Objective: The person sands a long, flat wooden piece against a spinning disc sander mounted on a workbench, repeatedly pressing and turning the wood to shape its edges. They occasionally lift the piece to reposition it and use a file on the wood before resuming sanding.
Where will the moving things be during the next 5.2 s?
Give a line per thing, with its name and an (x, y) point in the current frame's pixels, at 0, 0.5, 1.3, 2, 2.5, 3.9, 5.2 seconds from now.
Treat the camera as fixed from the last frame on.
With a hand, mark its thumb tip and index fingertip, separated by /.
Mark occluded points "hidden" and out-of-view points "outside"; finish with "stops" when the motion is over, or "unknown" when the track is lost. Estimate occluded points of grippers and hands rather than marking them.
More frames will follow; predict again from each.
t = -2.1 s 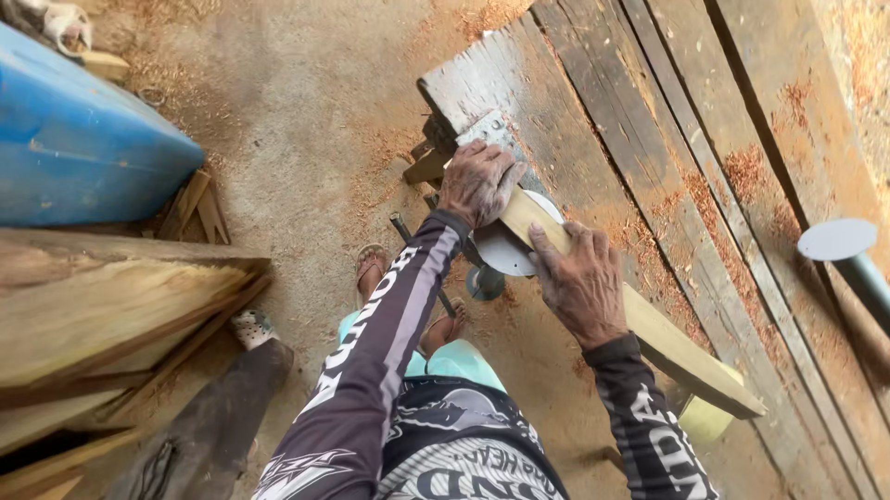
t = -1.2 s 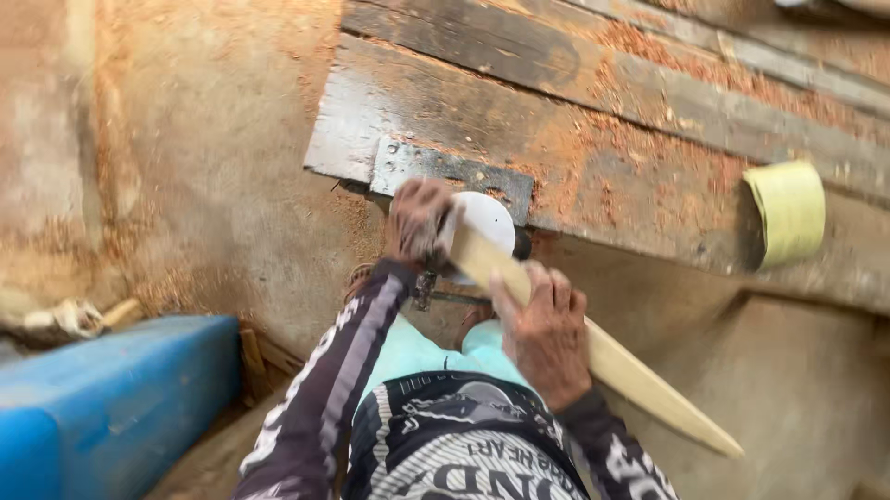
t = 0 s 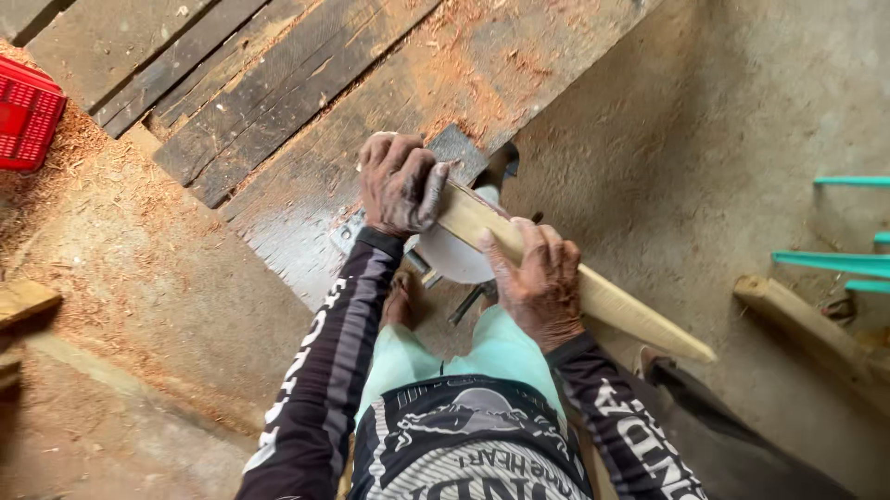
long tapered wooden sanding stick: (535, 254) (521, 268) (536, 287) (531, 258) (531, 256) (516, 270) (541, 328)
left hand: (438, 179)/(426, 173) (442, 175)/(428, 165) (464, 195)/(452, 173) (450, 158)/(431, 152) (454, 151)/(435, 151) (440, 178)/(426, 169) (464, 247)/(451, 233)
right hand: (508, 260)/(489, 235) (498, 265)/(481, 240) (501, 276)/(493, 255) (500, 259)/(486, 231) (505, 254)/(491, 227) (489, 270)/(475, 244) (510, 318)/(494, 299)

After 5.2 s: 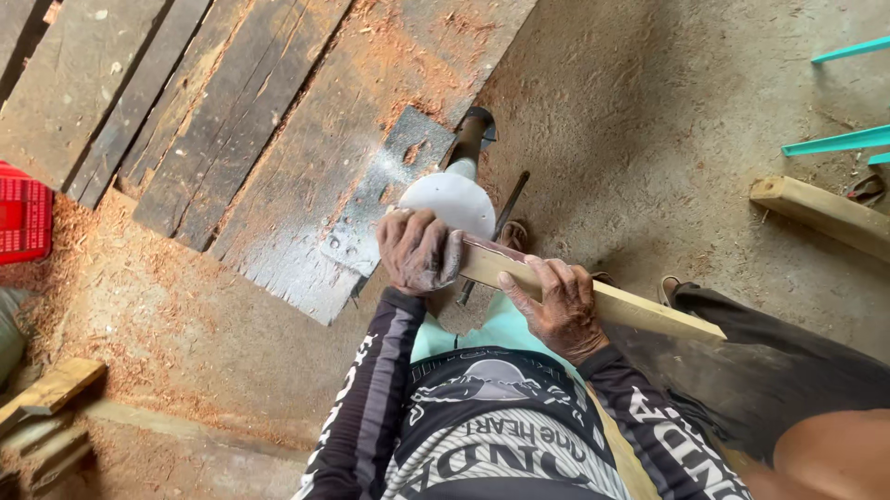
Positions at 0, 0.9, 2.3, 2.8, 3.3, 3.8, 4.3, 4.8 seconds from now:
long tapered wooden sanding stick: (551, 285) (531, 269) (509, 219) (509, 215) (495, 236) (495, 252) (497, 238) (501, 231)
left hand: (455, 226)/(438, 215) (423, 205)/(408, 199) (402, 150)/(379, 146) (396, 146)/(380, 144) (379, 177)/(365, 176) (377, 191)/(362, 188) (378, 176)/(359, 177) (383, 169)/(366, 169)
right hand: (518, 283)/(496, 269) (496, 267)/(472, 252) (485, 231)/(459, 210) (480, 225)/(457, 202) (467, 246)/(442, 228) (459, 256)/(441, 238) (460, 247)/(437, 228) (465, 242)/(441, 220)

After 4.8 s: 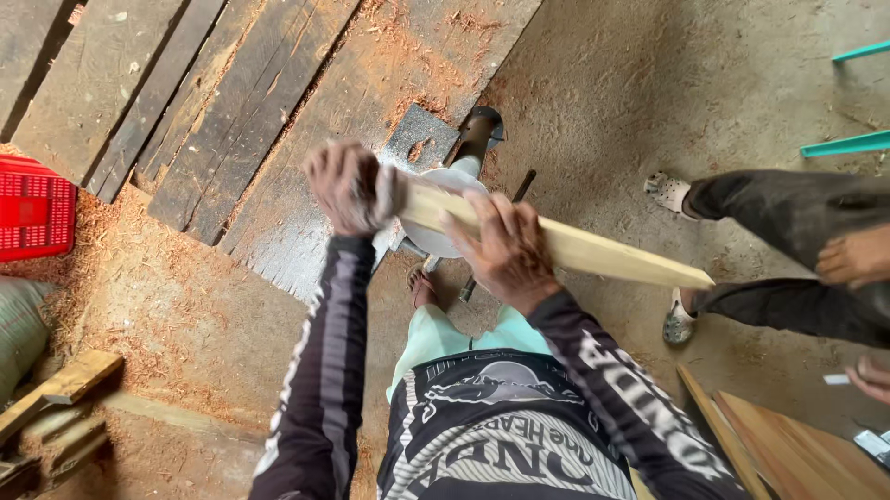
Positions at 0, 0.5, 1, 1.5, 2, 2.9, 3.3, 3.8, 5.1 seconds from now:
long tapered wooden sanding stick: (506, 228) (509, 222) (509, 218) (513, 216) (516, 207) (511, 213) (546, 269) (534, 270) (506, 207)
left hand: (390, 165)/(373, 165) (391, 163)/(373, 160) (395, 160)/(372, 158) (407, 149)/(385, 143) (400, 145)/(375, 137) (394, 165)/(370, 159) (451, 214)/(430, 206) (440, 214)/(421, 200) (407, 140)/(380, 135)
right hand: (471, 238)/(446, 216) (481, 227)/(453, 209) (483, 231)/(454, 209) (489, 228)/(464, 206) (488, 213)/(456, 193) (477, 227)/(456, 209) (511, 267)/(492, 251) (497, 270)/(479, 254) (476, 220)/(456, 200)

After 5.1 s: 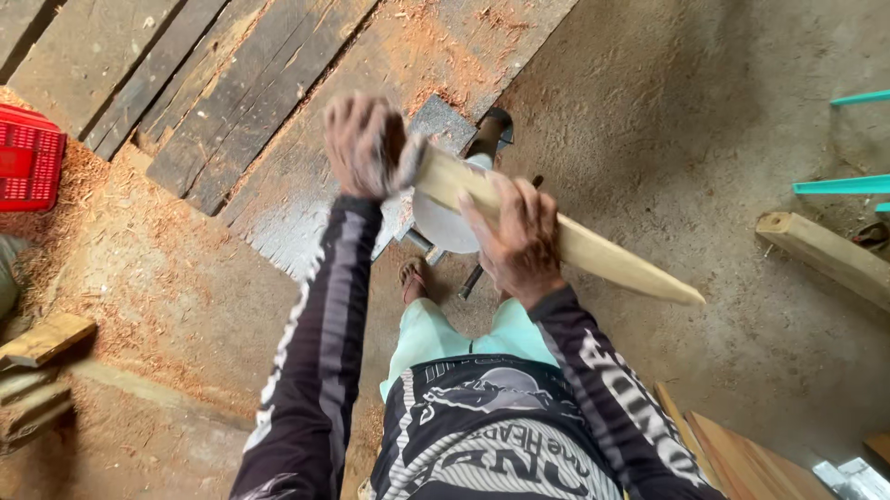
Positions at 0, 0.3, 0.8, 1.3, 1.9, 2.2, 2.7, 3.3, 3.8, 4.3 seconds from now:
long tapered wooden sanding stick: (515, 211) (525, 219) (527, 251) (525, 237) (513, 206) (539, 282) (543, 286) (523, 269) (521, 255) (513, 216)
left hand: (423, 133)/(395, 125) (436, 137)/(407, 123) (421, 184)/(401, 173) (424, 174)/(401, 162) (423, 136)/(394, 132) (470, 211)/(449, 194) (483, 218)/(458, 200) (440, 198)/(419, 185) (436, 193)/(412, 181) (407, 120)/(385, 119)
right hand: (482, 222)/(465, 200) (492, 225)/(481, 206) (490, 258)/(475, 238) (493, 247)/(477, 226) (489, 221)/(473, 201) (505, 274)/(492, 258) (512, 278)/(500, 258) (494, 276)/(477, 256) (488, 262)/(470, 241) (480, 227)/(468, 194)

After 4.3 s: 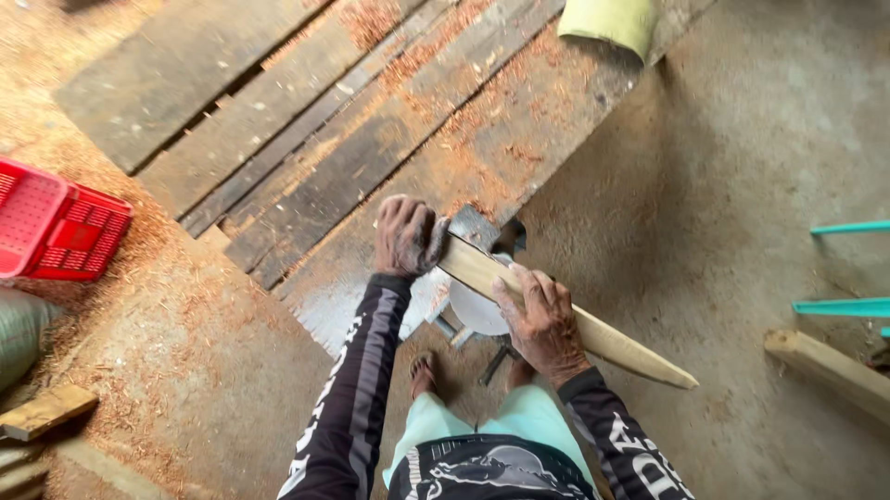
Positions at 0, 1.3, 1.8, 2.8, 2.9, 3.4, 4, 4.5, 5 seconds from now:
long tapered wooden sanding stick: (534, 301) (518, 303) (526, 296) (531, 292) (541, 335) (527, 341) (540, 364) (544, 363) (553, 366)
left hand: (449, 220)/(431, 218) (470, 227)/(447, 225) (475, 217)/(451, 217) (482, 210)/(460, 210) (492, 258)/(469, 247) (468, 264)/(450, 267) (493, 287)/(473, 286) (494, 281)/(476, 283) (501, 286)/(483, 290)
right hand: (505, 309)/(496, 280) (511, 325)/(505, 297) (516, 316)/(512, 291) (524, 312)/(516, 287) (529, 346)/(520, 324) (517, 353)/(508, 333) (525, 367)/(517, 347) (525, 364)/(519, 347) (537, 369)/(528, 349)

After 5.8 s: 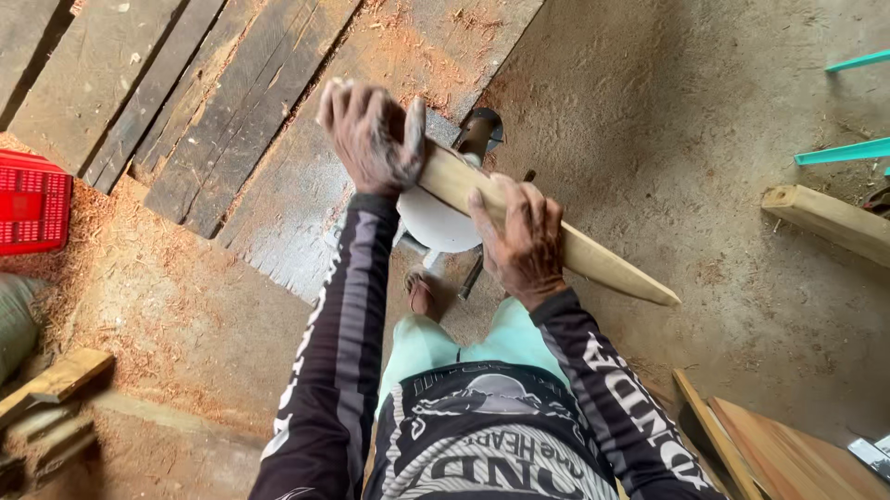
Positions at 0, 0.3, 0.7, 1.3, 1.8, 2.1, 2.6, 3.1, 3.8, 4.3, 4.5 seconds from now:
long tapered wooden sanding stick: (498, 206) (529, 249) (528, 275) (505, 255) (511, 243) (508, 238) (511, 234) (515, 230) (509, 264) (513, 258) (486, 196)
left hand: (415, 102)/(391, 104) (454, 162)/(429, 160) (450, 186)/(430, 188) (416, 178)/(398, 181) (424, 163)/(406, 164) (425, 151)/(405, 158) (434, 150)/(411, 153) (433, 143)/(415, 150) (426, 184)/(409, 186) (441, 175)/(421, 182) (402, 106)/(377, 109)
right hand: (494, 223)/(477, 197) (514, 258)/(506, 242) (506, 273)/(498, 255) (490, 265)/(476, 247) (498, 254)/(485, 232) (493, 253)/(481, 232) (499, 252)/(484, 228) (500, 250)/(488, 226) (489, 270)/(476, 251) (498, 266)/(487, 249) (481, 218)/(463, 189)

